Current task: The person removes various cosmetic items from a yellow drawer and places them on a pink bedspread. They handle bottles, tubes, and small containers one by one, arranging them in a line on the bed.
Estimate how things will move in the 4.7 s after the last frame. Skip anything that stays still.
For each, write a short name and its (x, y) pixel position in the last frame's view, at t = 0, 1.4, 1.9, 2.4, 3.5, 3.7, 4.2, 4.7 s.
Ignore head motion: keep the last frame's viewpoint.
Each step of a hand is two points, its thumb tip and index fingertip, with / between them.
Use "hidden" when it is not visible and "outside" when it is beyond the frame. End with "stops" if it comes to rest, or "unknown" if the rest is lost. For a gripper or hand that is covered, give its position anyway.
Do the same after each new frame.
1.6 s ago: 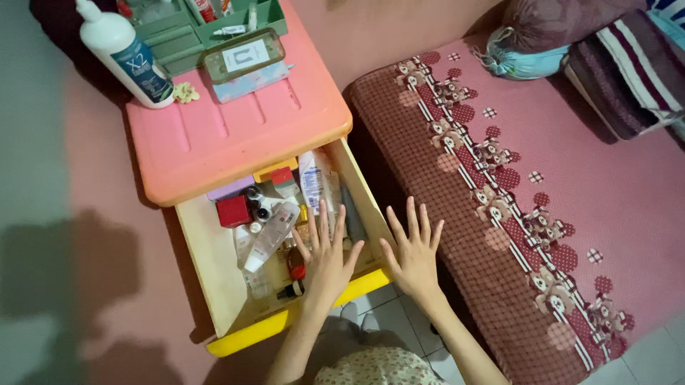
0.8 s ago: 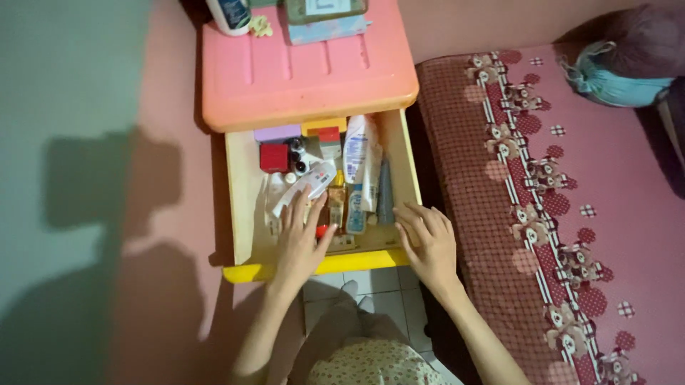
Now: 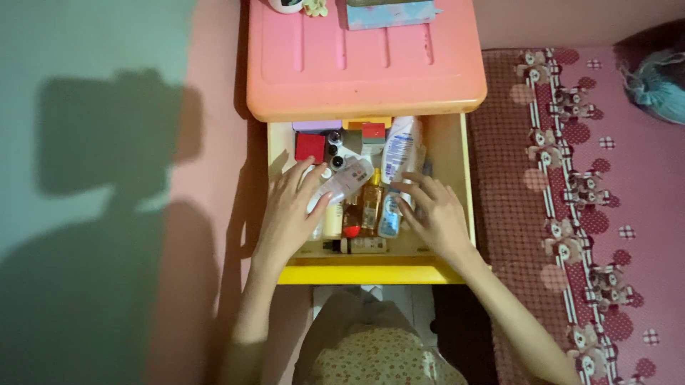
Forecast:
small white and silver box: (372, 137) (372, 137) (372, 138) (372, 141) (371, 172) (383, 178) (484, 183) (630, 209)
left hand: (329, 196)/(326, 167) (365, 158)/(365, 120) (364, 158)/(362, 123) (362, 157)/(363, 125) (359, 195)/(363, 158) (370, 198)/(371, 159) (463, 203)/(473, 167) (605, 226)/(630, 192)
right hand: (397, 199)/(393, 189) (383, 163)/(387, 130) (385, 158)/(390, 133) (387, 162)/(390, 135) (380, 193)/(381, 161) (392, 200)/(393, 167) (495, 207)/(501, 167) (637, 239)/(650, 200)

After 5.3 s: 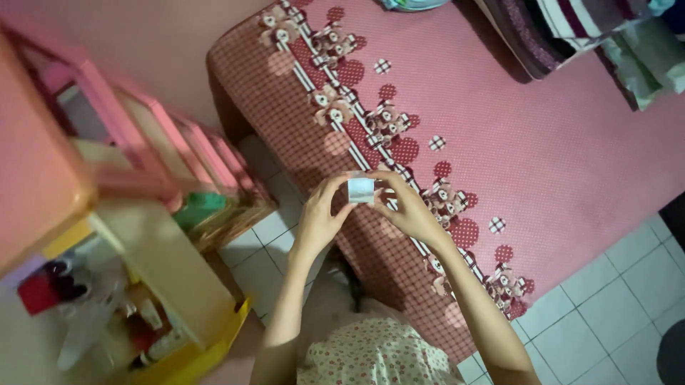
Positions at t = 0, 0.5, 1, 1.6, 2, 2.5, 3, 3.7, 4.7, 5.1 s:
small white and silver box: (361, 189) (380, 137) (384, 123) stops
pale bottle with pink rose label: (89, 324) (89, 324) (89, 324) (89, 324) (89, 324) (89, 324) (89, 324) (89, 324) (89, 324) (68, 326)
left hand: (356, 204)/(351, 176) (375, 151)/(374, 128) (378, 133)/(379, 112) (376, 146)/(373, 129) (375, 142)/(370, 121) (372, 137)/(367, 114) (364, 160)/(357, 133) (320, 239)/(309, 207) (71, 360)/(42, 339) (59, 365)/(34, 335)
right hand: (372, 205)/(368, 174) (383, 149)/(386, 126) (389, 131)/(393, 108) (385, 141)/(391, 123) (385, 139)/(394, 121) (388, 145)/(399, 119) (380, 171)/(388, 141) (331, 248)/(327, 210) (97, 336)/(76, 320) (91, 316)/(74, 306)

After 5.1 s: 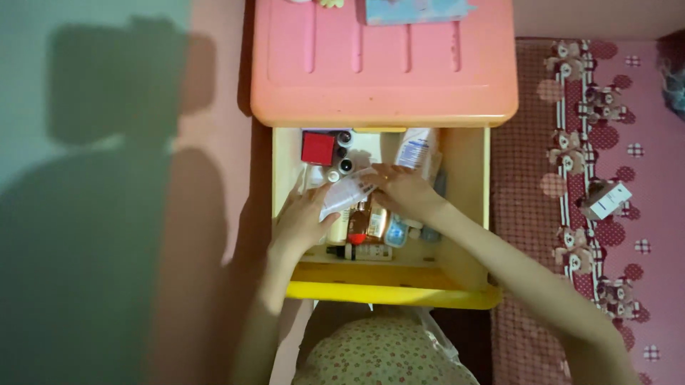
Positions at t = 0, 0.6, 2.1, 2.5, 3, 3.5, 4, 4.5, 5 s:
pale bottle with pink rose label: (348, 192) (349, 192) (362, 206) (363, 210) (385, 215) (473, 228) (619, 257) (646, 277) (641, 241)
left hand: (339, 218)/(332, 183) (333, 216)/(328, 189) (336, 224)/(330, 185) (335, 227)/(329, 189) (348, 235)/(348, 197) (424, 245)/(433, 212) (573, 272)/(595, 237) (616, 281)/(632, 254) (640, 239)/(639, 218)
right hand: (376, 198)/(365, 181) (372, 197)/(356, 175) (389, 224)/(385, 190) (386, 233)/(386, 196) (409, 238)/(416, 201) (504, 251)/(518, 216) (639, 282)/(671, 252) (663, 298)/outside (649, 265)/(661, 254)

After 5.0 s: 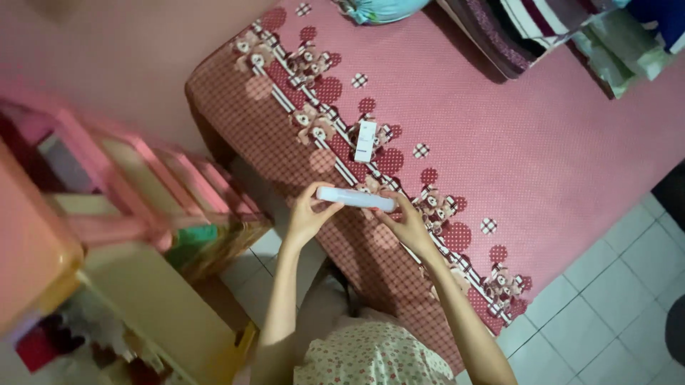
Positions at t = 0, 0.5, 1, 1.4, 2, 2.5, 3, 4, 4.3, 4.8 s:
pale bottle with pink rose label: (355, 199) (379, 149) (392, 139) (387, 144) stops
left hand: (343, 206)/(334, 187) (371, 140)/(366, 118) (394, 127)/(398, 107) (384, 125)/(388, 109) (371, 138)/(374, 120) (377, 179)/(377, 150) (365, 215)/(359, 183) outside outside (70, 330)/(70, 310)
right hand: (376, 212)/(382, 192) (383, 170)/(390, 160) (388, 162)/(397, 157) (384, 174)/(393, 164) (391, 166)/(401, 153) (392, 177)/(401, 158) (384, 213)/(387, 186) outside/(142, 380) outside (125, 323)/(122, 312)

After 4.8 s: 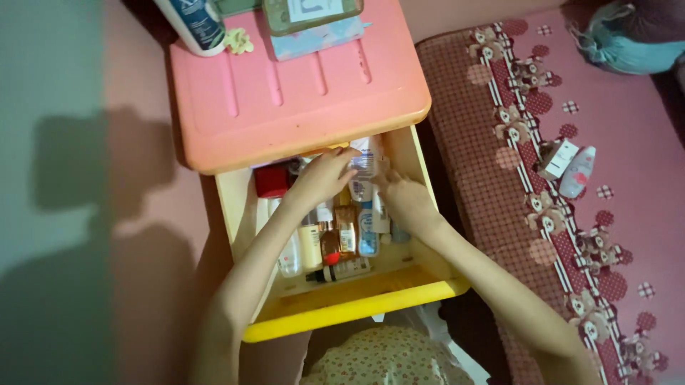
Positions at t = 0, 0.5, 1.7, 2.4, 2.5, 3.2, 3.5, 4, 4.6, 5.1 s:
white tube with leaf logo and purple text: (380, 205) (380, 205) (373, 200) (374, 212) (373, 212) (362, 213) (361, 214) (382, 232) (539, 233) (611, 232)
left hand: (354, 175)/(359, 160) (363, 153)/(383, 144) (367, 181)/(368, 176) (359, 198)/(363, 191) (357, 199)/(362, 191) (355, 193)/(352, 186) (352, 206)/(354, 194) (376, 221)/(371, 208) (559, 215)/(517, 194) (626, 214)/(593, 198)
right hand: (381, 194)/(380, 185) (391, 214)/(371, 211) (383, 218)/(389, 198) (379, 204)/(386, 193) (379, 203)/(386, 190) (373, 196)/(376, 187) (373, 193)/(372, 189) (390, 203)/(382, 199) (560, 201)/(538, 198) (645, 210)/(622, 210)

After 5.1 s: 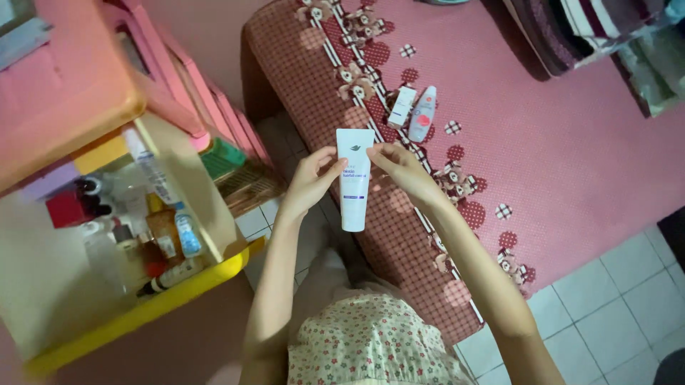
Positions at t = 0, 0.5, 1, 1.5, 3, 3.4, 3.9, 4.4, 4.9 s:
white tube with leaf logo and purple text: (354, 179) (376, 137) (383, 104) (425, 116) (434, 131) (431, 129) (437, 122) stops
left hand: (354, 159)/(345, 148) (378, 112)/(375, 109) (385, 81)/(382, 78) (431, 95)/(425, 94) (405, 108)/(397, 95) (408, 109)/(400, 96) (406, 112)/(404, 90) (407, 128)/(405, 106) (397, 155)/(394, 128)
right hand: (369, 151)/(361, 155) (390, 112)/(386, 115) (396, 83)/(396, 82) (440, 95)/(440, 96) (441, 127)/(447, 119) (436, 128)/(445, 118) (444, 131)/(448, 124) (435, 136)/(437, 122) (413, 161)/(419, 136)

